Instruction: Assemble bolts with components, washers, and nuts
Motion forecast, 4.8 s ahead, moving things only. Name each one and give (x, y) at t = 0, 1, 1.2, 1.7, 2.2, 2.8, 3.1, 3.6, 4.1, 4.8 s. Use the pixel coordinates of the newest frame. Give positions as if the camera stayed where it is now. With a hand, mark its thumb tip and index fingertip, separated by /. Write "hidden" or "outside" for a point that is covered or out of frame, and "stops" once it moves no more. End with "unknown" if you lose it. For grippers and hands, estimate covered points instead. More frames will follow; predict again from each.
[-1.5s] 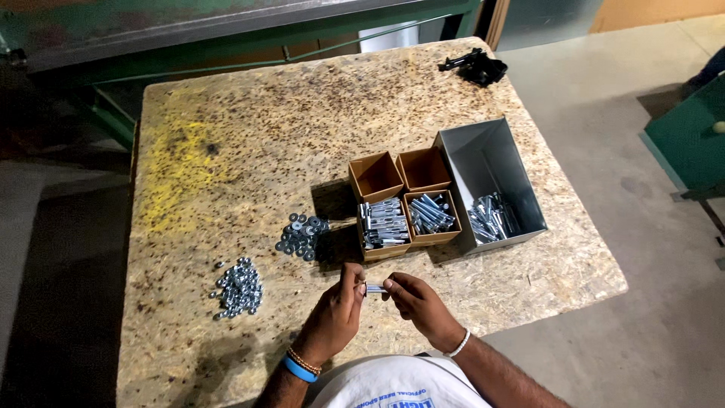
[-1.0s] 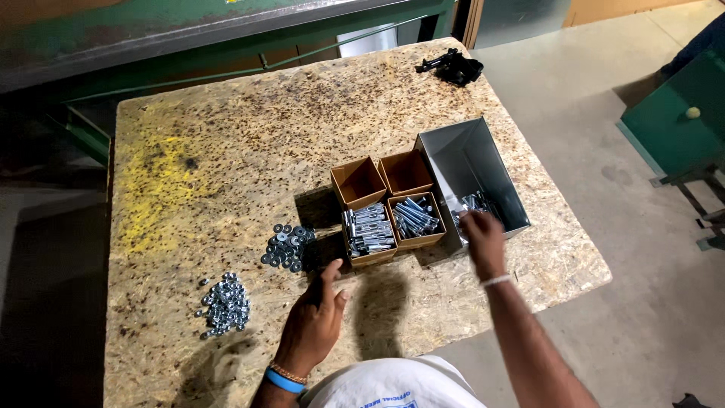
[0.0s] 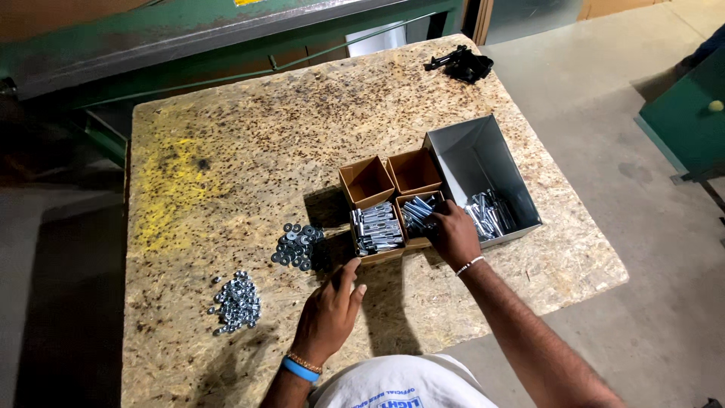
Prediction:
silver threaded bolt: hidden (442, 233) (426, 234) (389, 265) (374, 277) (354, 298) (358, 288) (358, 286) (346, 290) (330, 310)
silver slotted sleeve: hidden hidden hidden (352, 277) (342, 292) (354, 298) (359, 287) (359, 286) (347, 291) (332, 311)
flat metal washer: hidden hidden hidden hidden hidden hidden hidden (303, 268) (327, 290) (310, 311)
left hand: (363, 288)/(359, 258) (365, 238)/(366, 237) (362, 240)/(364, 246) (338, 286)/(336, 277) (324, 305)/(322, 302) (341, 302)/(334, 294) (305, 274)/(301, 265) (307, 269)/(299, 266) (317, 292)/(318, 287) (302, 328)/(308, 316)
right hand: (425, 231)/(424, 218) (456, 235)/(448, 236) (439, 237)/(427, 232) (383, 271)/(380, 267) (368, 282)/(366, 278) (352, 302)/(349, 301) (359, 287)/(363, 291) (358, 286)/(363, 287) (340, 286)/(343, 287) (325, 305)/(329, 305)

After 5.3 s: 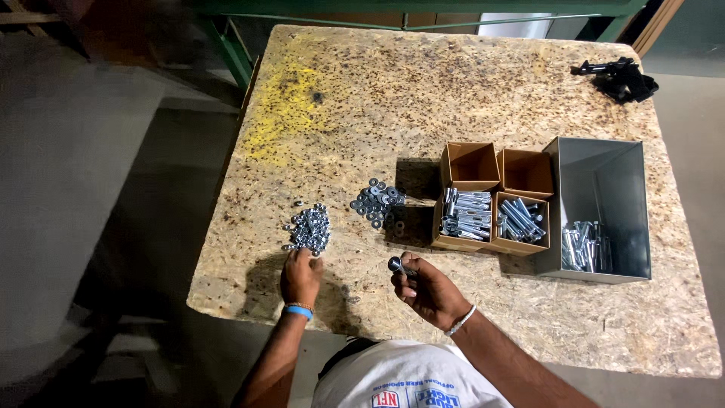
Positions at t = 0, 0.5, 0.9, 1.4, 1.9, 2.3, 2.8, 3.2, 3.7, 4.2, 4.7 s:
silver threaded bolt: (404, 270) (410, 270) (409, 267) (420, 271) (427, 271) (428, 269) (437, 271) (452, 278) (586, 244) hidden hidden
silver slotted sleeve: (407, 271) (411, 270) (411, 267) (420, 271) (428, 271) (429, 269) (438, 272) (452, 278) (586, 244) hidden hidden
flat metal washer: (394, 264) (397, 265) (398, 266) (405, 270) (411, 270) (412, 268) (420, 269) (439, 277) hidden hidden hidden
small silver nut: hidden (351, 251) (392, 266) (401, 271) (407, 269) (408, 267) (417, 270) (435, 275) hidden hidden hidden
left hand: (319, 261)/(312, 257) (349, 258)/(345, 253) (396, 275)/(394, 262) (401, 277)/(405, 270) (410, 270)/(408, 265) (388, 280)/(411, 268) (420, 269)/(417, 274) (433, 279)/(433, 275) (417, 254)/(418, 251) (409, 254)/(411, 253) (441, 245)/(439, 242)
right hand: (401, 262)/(402, 262) (405, 266)/(409, 267) (410, 266)/(414, 264) (417, 268)/(424, 275) (423, 268)/(426, 273) (427, 268)/(428, 270) (433, 272)/(437, 272) (452, 277)/(455, 284) (579, 243)/(594, 241) (531, 239)/(541, 228) (523, 239)/(527, 234)

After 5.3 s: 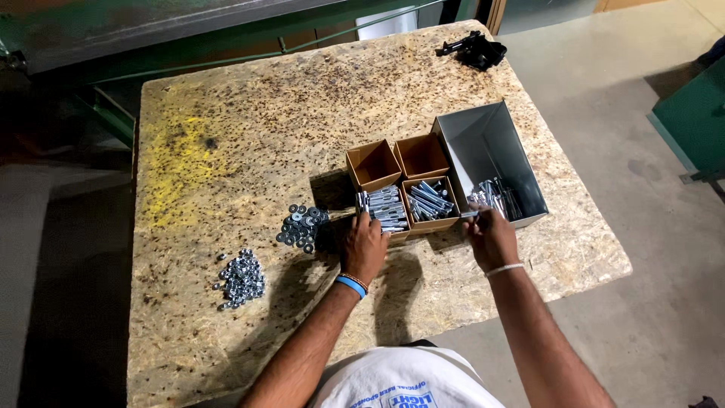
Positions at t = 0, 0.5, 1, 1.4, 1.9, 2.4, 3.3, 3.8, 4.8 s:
silver threaded bolt: (471, 214) (422, 227) (369, 253) (354, 281) (361, 271) (361, 268) (334, 285) (331, 283) (336, 275)
silver slotted sleeve: (362, 204) (371, 228) (342, 261) (355, 281) (362, 272) (362, 269) (336, 285) (333, 283) (337, 275)
flat metal washer: hidden hidden hidden hidden hidden (304, 251) (307, 285) (318, 280) (322, 277)
left hand: (388, 235)/(377, 233) (365, 231)/(361, 228) (327, 266)/(324, 264) (343, 281)/(335, 276) (314, 248)/(305, 253) (312, 256)/(305, 253) (306, 294)/(305, 286) (253, 304)/(249, 293) (309, 289)/(306, 277)
right hand: (483, 208)/(471, 203) (435, 229)/(427, 222) (374, 250)/(372, 240) (350, 280)/(347, 282) (365, 269)/(362, 269) (365, 267)/(363, 266) (331, 282)/(330, 281) (333, 278)/(326, 276) (341, 274)/(333, 271)

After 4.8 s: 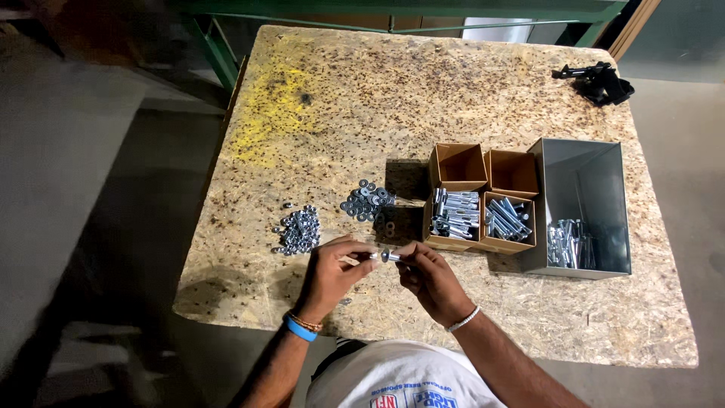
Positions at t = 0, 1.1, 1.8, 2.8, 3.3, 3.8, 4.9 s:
silver threaded bolt: (399, 258) (404, 256) (402, 256) (401, 253) (413, 260) (448, 253) (563, 236)
silver slotted sleeve: (400, 260) (405, 257) (403, 256) (402, 253) (414, 260) (448, 254) (563, 236)
flat metal washer: (385, 256) (387, 256) (385, 256) (386, 252) (400, 259) (436, 246) hidden
small silver nut: (374, 256) (383, 255) (381, 257) (381, 251) (396, 257) (433, 244) hidden
left hand: (375, 263)/(374, 250) (387, 258)/(385, 249) (385, 254)/(382, 251) (378, 250)/(380, 246) (399, 257)/(393, 260) (416, 244)/(420, 242) (403, 259)/(404, 262)
right hand: (404, 259)/(397, 254) (395, 260)/(399, 255) (391, 260)/(397, 255) (391, 256)/(397, 253) (407, 263)/(411, 261) (442, 263)/(447, 257) (558, 239)/(557, 244)

